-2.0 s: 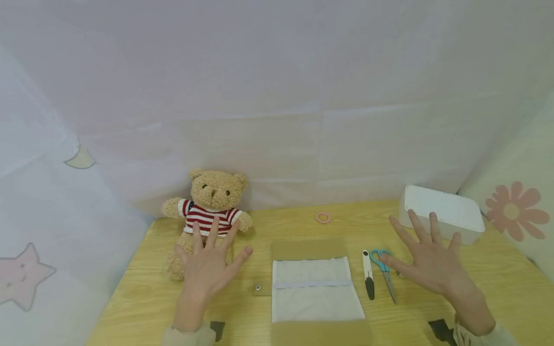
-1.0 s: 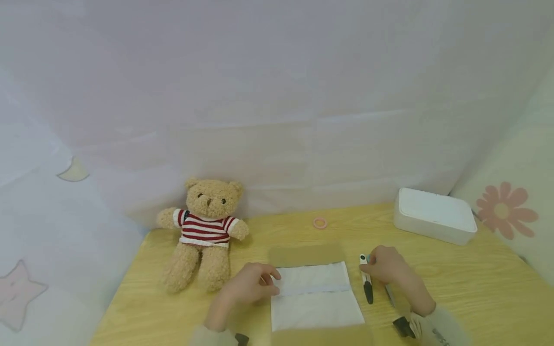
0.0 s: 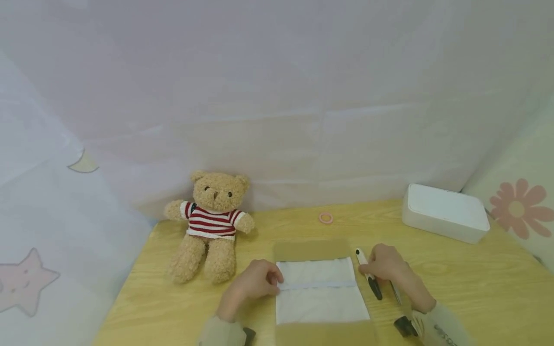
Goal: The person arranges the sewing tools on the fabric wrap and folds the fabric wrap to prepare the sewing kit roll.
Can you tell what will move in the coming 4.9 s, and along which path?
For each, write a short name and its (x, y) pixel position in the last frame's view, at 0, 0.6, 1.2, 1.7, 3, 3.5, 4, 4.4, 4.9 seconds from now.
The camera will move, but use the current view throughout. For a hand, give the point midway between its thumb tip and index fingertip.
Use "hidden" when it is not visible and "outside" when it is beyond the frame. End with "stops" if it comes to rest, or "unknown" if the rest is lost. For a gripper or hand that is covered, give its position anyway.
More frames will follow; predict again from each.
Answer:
white thread snips with black cap: (369, 273) (341, 252) (303, 246) (298, 254) (288, 268) (286, 274) (285, 281) (284, 294) (284, 294)
right hand: (358, 271) (335, 248) (299, 244) (294, 251) (285, 254) (282, 258) (279, 262) (279, 270) (279, 271)

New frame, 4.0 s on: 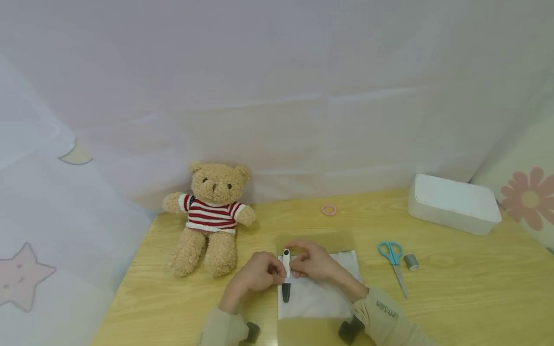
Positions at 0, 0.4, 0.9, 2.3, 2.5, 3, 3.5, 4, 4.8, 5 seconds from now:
white thread snips with black cap: (287, 276) (286, 289) stops
blue-handled scissors: (396, 263) (396, 263) (396, 263) (396, 263) (396, 263) (396, 263) (396, 263) (396, 263) (387, 251) (382, 246)
left hand: (276, 280) (275, 279) (275, 280) (304, 271) (309, 275) (309, 278) stops
right hand: (280, 257) (280, 264) (281, 265) (348, 226) (359, 225) (387, 231) (390, 245) (389, 246) (384, 228) (381, 223)

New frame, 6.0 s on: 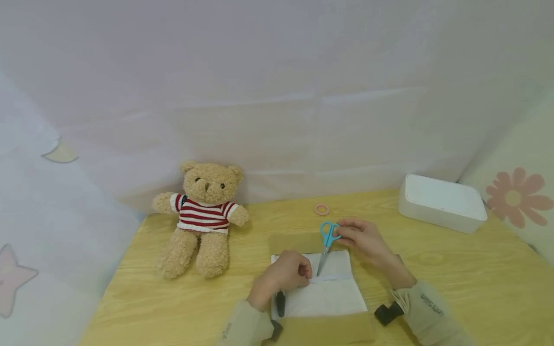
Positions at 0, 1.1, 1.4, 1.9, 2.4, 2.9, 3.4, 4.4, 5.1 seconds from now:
blue-handled scissors: (326, 246) (316, 271) (316, 275) (315, 277) (313, 278) (315, 279) (315, 281) stops
left hand: (301, 282) (301, 279) (301, 279) (301, 277) (302, 277) (302, 279) (303, 279) (317, 275) (317, 280)
right hand: (332, 227) (316, 250) (314, 256) (313, 258) (313, 260) (313, 261) (313, 261) (368, 235) (389, 247)

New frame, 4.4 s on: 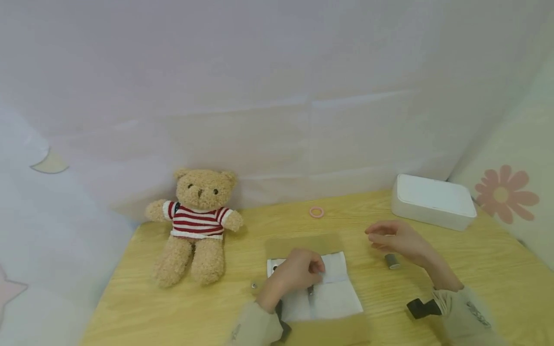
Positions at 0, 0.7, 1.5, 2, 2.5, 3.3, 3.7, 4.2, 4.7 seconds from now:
gray thread spool: (391, 260) (391, 260) (390, 258) (382, 251) (356, 246) (329, 261) (327, 267) (328, 271) (330, 273)
right hand: (362, 235) (382, 246) (380, 257) (373, 248) (348, 245) (320, 259) (319, 265) stops

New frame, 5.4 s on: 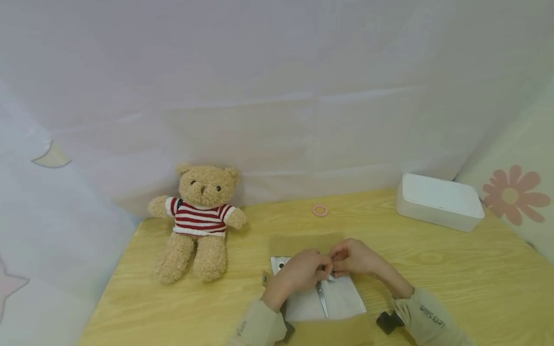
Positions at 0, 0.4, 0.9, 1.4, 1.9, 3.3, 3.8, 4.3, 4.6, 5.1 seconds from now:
gray thread spool: (332, 273) (334, 270) (332, 271) (333, 274) (334, 276) (338, 292) stops
left hand: (320, 275) (319, 273) (317, 275) (316, 276) (316, 278) (270, 318) (263, 340) (271, 337) (264, 329) (253, 276)
right hand: (323, 266) (322, 268) (323, 268) (323, 270) (325, 271) (336, 246) (336, 235) (332, 236) (337, 240) (371, 279)

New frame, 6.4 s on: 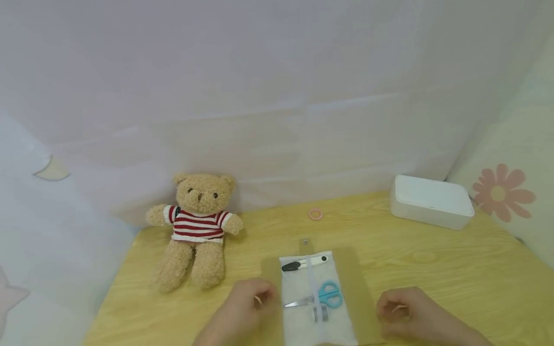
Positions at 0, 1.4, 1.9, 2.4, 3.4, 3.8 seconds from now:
tan fabric wrap with white lining: (315, 297) (317, 291) (317, 288) stops
left hand: (268, 302) (267, 311) (266, 295) (265, 293) (264, 288) (268, 290)
right hand: (374, 323) (368, 296) (357, 281) (352, 282) (351, 278) (349, 277)

